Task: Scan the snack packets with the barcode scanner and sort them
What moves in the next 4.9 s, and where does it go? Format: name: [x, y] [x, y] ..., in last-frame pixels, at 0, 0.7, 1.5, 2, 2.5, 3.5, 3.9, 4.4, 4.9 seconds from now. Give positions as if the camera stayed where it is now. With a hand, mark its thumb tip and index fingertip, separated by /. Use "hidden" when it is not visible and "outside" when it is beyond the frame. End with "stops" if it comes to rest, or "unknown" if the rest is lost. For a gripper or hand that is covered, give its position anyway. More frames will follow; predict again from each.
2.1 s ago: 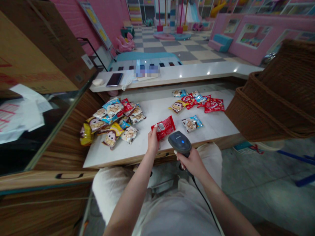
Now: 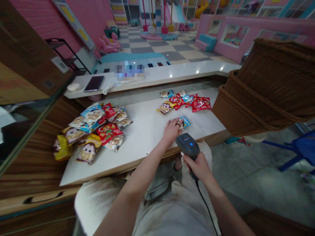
gray barcode scanner: [188, 146] [174, 148] [170, 149] [171, 149] [167, 150] [182, 145] [176, 146] [168, 150] [166, 149]
blue and white snack packet: [182, 123] [154, 129] [154, 128] [140, 126] [80, 136] stops
yellow snack packet: [166, 107] [166, 107] [166, 107] [166, 107] [166, 107] [168, 106] [154, 120] [152, 128] [152, 128]
left hand: [183, 130]/[184, 121] [156, 132]/[154, 131] [157, 136]/[154, 130] [141, 134]/[137, 126] [102, 138]/[81, 136] [170, 111]/[169, 106] [150, 120]/[152, 120] [151, 133]/[150, 129] [151, 135]/[150, 130]
right hand: [181, 156]/[185, 161] [168, 158]/[172, 164] [165, 158]/[170, 164] [165, 160]/[170, 165] [160, 160]/[166, 167] [175, 153]/[179, 159] [170, 156]/[174, 161] [163, 160]/[168, 166] [161, 160]/[166, 164]

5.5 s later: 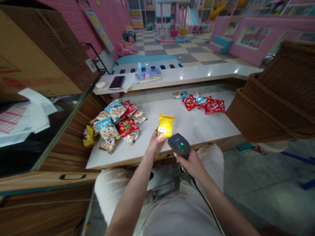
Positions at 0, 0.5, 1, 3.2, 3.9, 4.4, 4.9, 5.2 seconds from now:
gray barcode scanner: [180, 146] [183, 146] [187, 144] [198, 152] [180, 149] [182, 149] [186, 149] [189, 149]
yellow snack packet: [166, 125] [160, 119] [154, 119] [154, 124] stops
red snack packet: [190, 102] [190, 102] [190, 102] [169, 129] [168, 133] [167, 133] [155, 117] [152, 119]
left hand: [166, 133]/[163, 128] [157, 123]/[159, 121] [160, 123]/[155, 116] [163, 128]/[163, 127] [163, 131]/[163, 131] [162, 131]/[162, 130] [154, 123]/[154, 116] [157, 124]/[154, 117]
right hand: [176, 155]/[179, 161] [179, 155]/[182, 160] [183, 152]/[186, 156] [193, 161]/[197, 167] [177, 158]/[179, 162] [178, 158]/[180, 162] [181, 159]/[184, 163] [184, 159]/[188, 164]

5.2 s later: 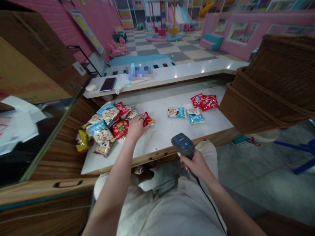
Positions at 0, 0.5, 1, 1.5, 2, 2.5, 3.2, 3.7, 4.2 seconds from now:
gray barcode scanner: [184, 146] [191, 144] [189, 143] [182, 146] [182, 147] [186, 145] [199, 145] [198, 143] [190, 144]
blue and white snack packet: [176, 113] [179, 112] [169, 117] [165, 126] [165, 126] [145, 109] [137, 116] stops
blue and white snack packet: [195, 116] [195, 116] [195, 116] [195, 116] [195, 116] [195, 116] [197, 116] [187, 115] [167, 124]
left hand: [152, 124]/[148, 117] [183, 119]/[183, 109] [169, 118]/[168, 116] [162, 123]/[162, 122] [163, 123]/[162, 123] [146, 117]/[146, 111] [195, 126]/[194, 112] [188, 120]/[186, 111] [164, 124]/[164, 123]
right hand: [180, 155]/[183, 160] [186, 153]/[191, 158] [185, 152]/[188, 156] [177, 155]/[180, 159] [177, 155]/[181, 160] [181, 154]/[185, 158] [194, 153]/[197, 157] [193, 151]/[196, 155] [184, 151]/[188, 157]

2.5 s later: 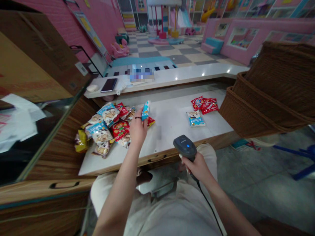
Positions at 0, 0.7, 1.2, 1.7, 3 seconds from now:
gray barcode scanner: [186, 147] [199, 148] [197, 147] [189, 147] [188, 148]
blue and white snack packet: [145, 111] [137, 117] [137, 117] [137, 117] hidden
blue and white snack packet: [195, 118] [197, 118] [188, 118] [167, 127] [138, 113]
left hand: [146, 119]/[146, 112] [195, 128]/[194, 115] [188, 123]/[186, 114] [164, 126]/[164, 125] [140, 118]/[138, 109]
right hand: [181, 157]/[184, 161] [194, 156]/[196, 160] [193, 154]/[195, 159] [184, 154]/[188, 160] [182, 155]/[186, 162]

